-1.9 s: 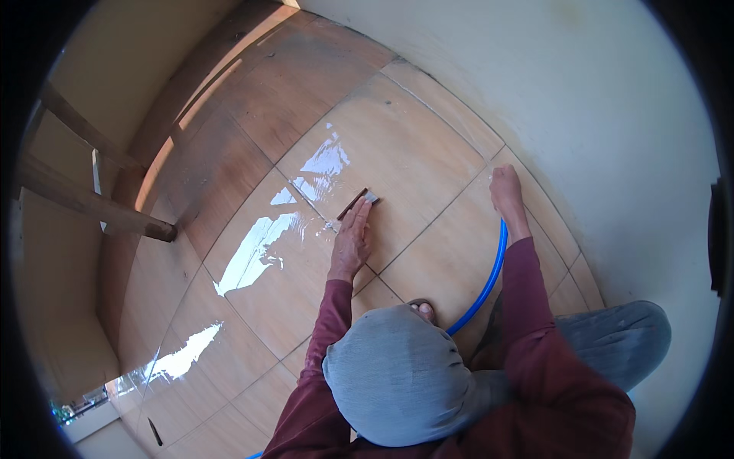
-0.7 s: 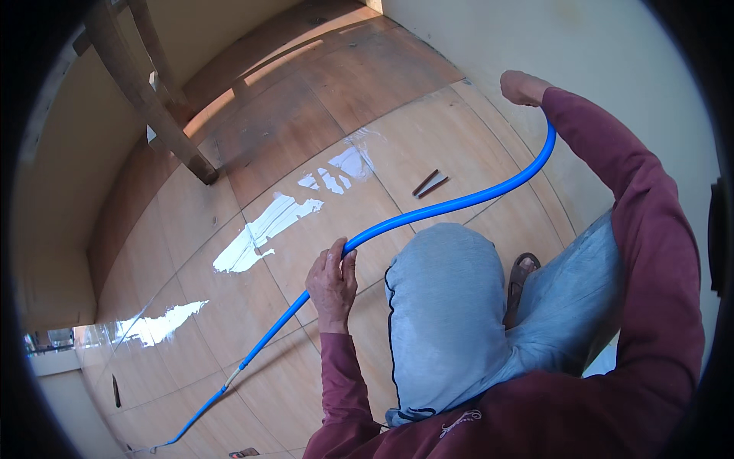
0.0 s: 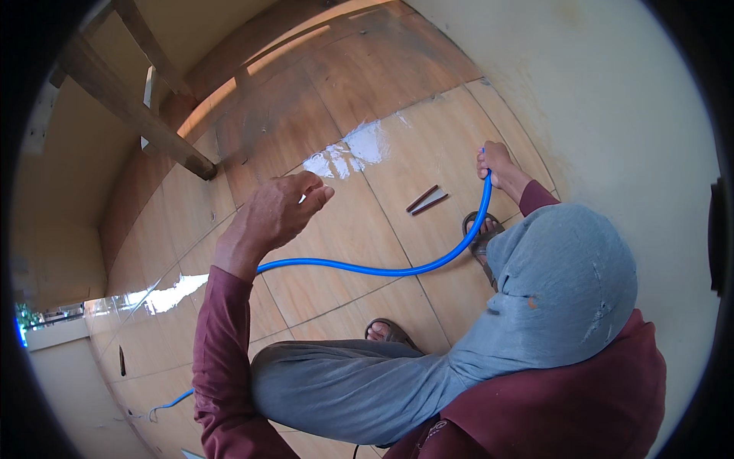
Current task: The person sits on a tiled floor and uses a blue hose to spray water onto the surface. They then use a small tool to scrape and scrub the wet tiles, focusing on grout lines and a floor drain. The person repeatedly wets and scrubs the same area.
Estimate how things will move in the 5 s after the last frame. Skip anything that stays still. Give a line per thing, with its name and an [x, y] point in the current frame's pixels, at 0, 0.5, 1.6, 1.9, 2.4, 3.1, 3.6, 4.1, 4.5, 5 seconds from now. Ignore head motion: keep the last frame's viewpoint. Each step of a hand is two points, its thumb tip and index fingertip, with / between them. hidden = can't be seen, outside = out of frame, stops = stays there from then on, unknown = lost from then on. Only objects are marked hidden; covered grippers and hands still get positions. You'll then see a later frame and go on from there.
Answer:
blue water hose: [356, 269] [292, 211] [272, 204] [270, 202] [277, 205] [270, 193] [246, 198] [244, 216] [238, 226] [217, 240]
small brown-edged scrubbing tool: [427, 201] [429, 199] [437, 86] [427, 96] [467, 78] [439, 39] [396, 33] [401, 71] [381, 155] [376, 59]
left hand: [328, 194]/[314, 198] [418, 190]/[409, 187] [410, 205]/[401, 184] [409, 205]/[399, 185] [406, 206]/[396, 188] [411, 209]/[402, 189] [413, 209]/[403, 189] [400, 190]/[390, 179] [239, 152]/[235, 156] [263, 210]/[259, 222]
right hand: [481, 143]/[480, 150] [431, 180]/[431, 171] [439, 100]/[432, 92] [427, 111]/[423, 99] [458, 96]/[468, 81] [424, 49]/[435, 39] [384, 49]/[391, 38] [403, 81]/[399, 75] [393, 161]/[381, 157] [384, 60]/[379, 64]

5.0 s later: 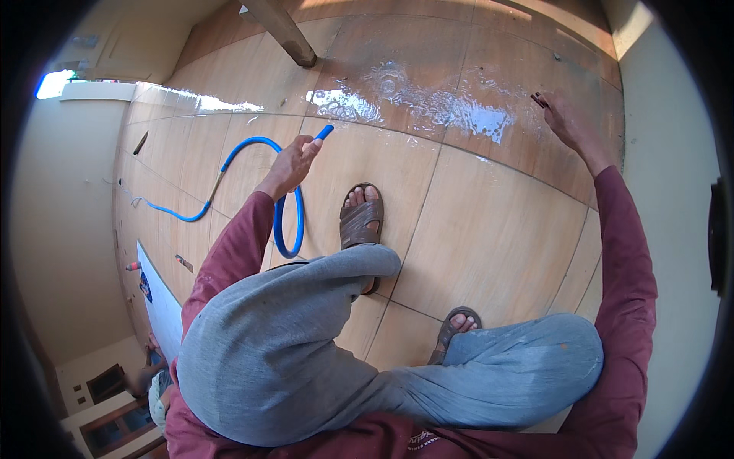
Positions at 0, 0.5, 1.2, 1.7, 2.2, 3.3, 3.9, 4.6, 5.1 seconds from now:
blue water hose: [259, 139] [280, 142] [231, 134] [234, 131] [205, 113] [227, 106] stops
small brown-edged scrubbing tool: [540, 101] [407, 173] hidden hidden hidden [426, 183] [424, 184] [395, 146] [429, 33]
left hand: [315, 143]/[309, 145] [268, 129]/[263, 139] [390, 93]/[392, 96] [287, 145]/[292, 157] [299, 143]/[298, 149] [276, 122]/[271, 121] [366, 142]/[368, 129] [320, 150]/[313, 142] [327, 147]/[318, 139]
right hand: [548, 108]/[542, 104] [416, 183]/[411, 171] [418, 184]/[415, 173] [434, 182]/[431, 172] [426, 189]/[422, 179] [432, 189]/[424, 181] [431, 193]/[423, 180] [396, 154]/[392, 144] [428, 43]/[425, 34]

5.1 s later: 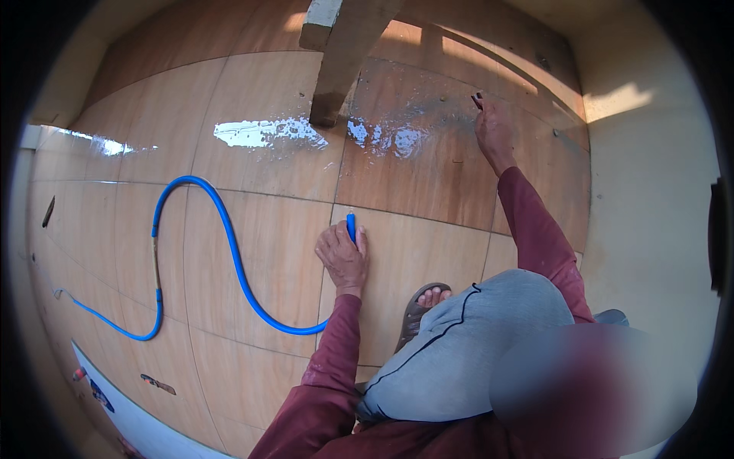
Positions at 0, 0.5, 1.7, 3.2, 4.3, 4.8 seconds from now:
blue water hose: [193, 180] [199, 181] [362, 126] stops
small brown-edged scrubbing tool: [478, 102] [486, 114] [553, 190] stops
dark clump of debris: hidden hidden hidden [552, 72] [557, 98] [557, 98]
left hand: [357, 231]/[343, 222] [351, 228]/[337, 219] [527, 124]/[519, 105] unknown
right hand: [477, 115]/[474, 103] [491, 117]/[489, 112] [569, 162]/[566, 158] [550, 78]/[549, 80] [543, 70]/[548, 68] [546, 68]/[550, 65]

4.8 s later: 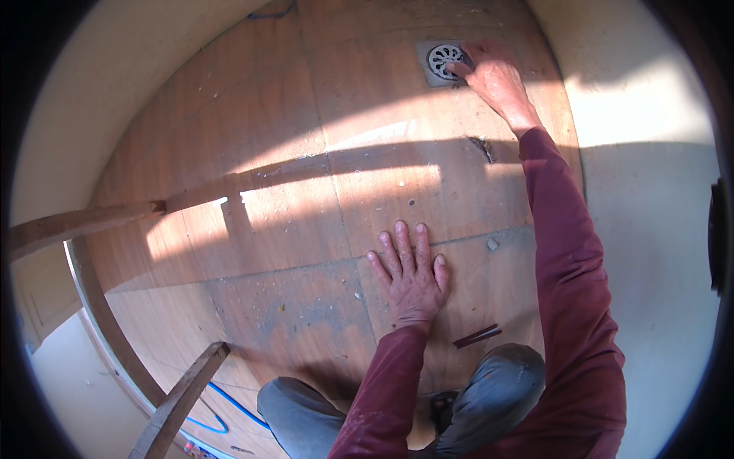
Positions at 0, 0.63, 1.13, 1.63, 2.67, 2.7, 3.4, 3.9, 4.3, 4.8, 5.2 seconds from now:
small brown-edged scrubbing tool: [477, 336] [477, 336] [477, 336] [477, 336] [477, 336] [477, 336] [477, 336] [477, 336] [477, 336] [477, 336] [473, 319]
round metal drain cover: [446, 61] [502, 50] [512, 56] [543, 188] [467, 357] [464, 358] [418, 380] [408, 388] [448, 386] hidden hidden
right hand: [458, 63]/[466, 45] [497, 45]/[503, 35] [514, 57]/[510, 41] [554, 172]/[548, 164] [475, 331]/[475, 324] [472, 331]/[473, 324] [441, 359]/[442, 354] [428, 368]/[417, 373] [465, 372]/[462, 363] [495, 377]/[495, 365] [475, 321]/[474, 308]

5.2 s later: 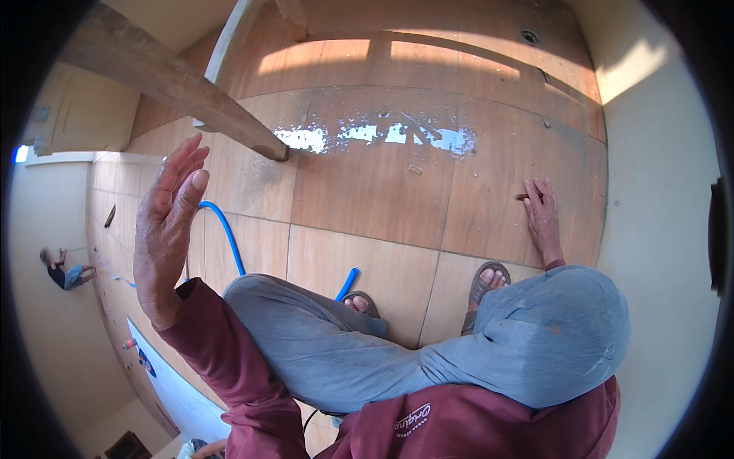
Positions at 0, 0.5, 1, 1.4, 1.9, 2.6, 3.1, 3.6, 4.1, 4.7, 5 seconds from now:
blue water hose: [213, 208] [213, 208] [195, 214] [203, 206] [195, 203] [191, 205] [191, 192] [196, 193] [188, 196] [194, 191] [193, 190]
small brown-edged scrubbing tool: [526, 196] [471, 262] [481, 248] [480, 246] [478, 243] [494, 231] stops
left hand: [205, 170]/[203, 145] [307, 276]/[304, 266] [336, 273]/[328, 269] [246, 261]/[254, 270] [238, 252]/[252, 262] [250, 238]/[262, 245] [244, 230]/[255, 237] [233, 235]/[240, 241] [239, 235]/[250, 243] [243, 233]/[254, 240] [237, 235]/[248, 241]
right hand: [528, 200]/[529, 183] [480, 258]/[479, 249] [486, 249]/[483, 242] [484, 248]/[483, 242] [481, 246]/[481, 241] [497, 233]/[498, 230] [494, 235]/[493, 230] [496, 241]/[495, 239] [499, 234]/[498, 229] [501, 233]/[501, 230] [497, 237]/[497, 235]

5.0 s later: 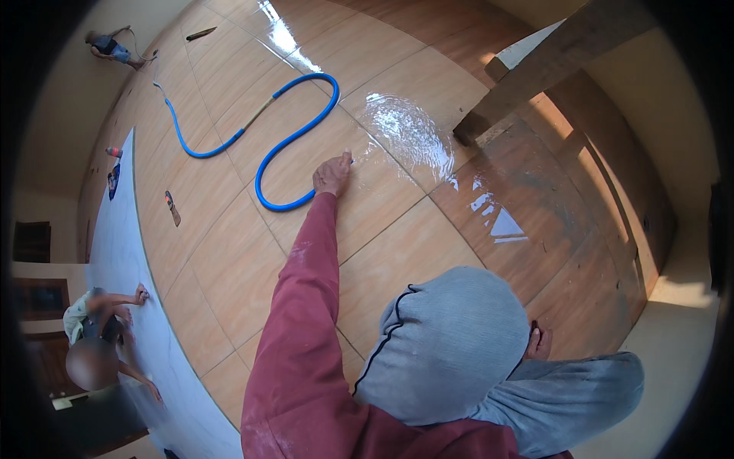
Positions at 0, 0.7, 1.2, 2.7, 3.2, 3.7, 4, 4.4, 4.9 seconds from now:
blue water hose: [328, 78] [325, 78] [328, 77] [334, 72] [342, 71] [336, 71] [339, 70] [338, 67] [344, 64]
left hand: [346, 153]/[342, 167] [364, 134]/[356, 143] [386, 149]/[380, 159] [393, 95]/[382, 109] [413, 85]/[398, 96] [419, 86]/[403, 91] [421, 91]/[416, 91] [423, 87]/[420, 89] [435, 78]/[433, 76]

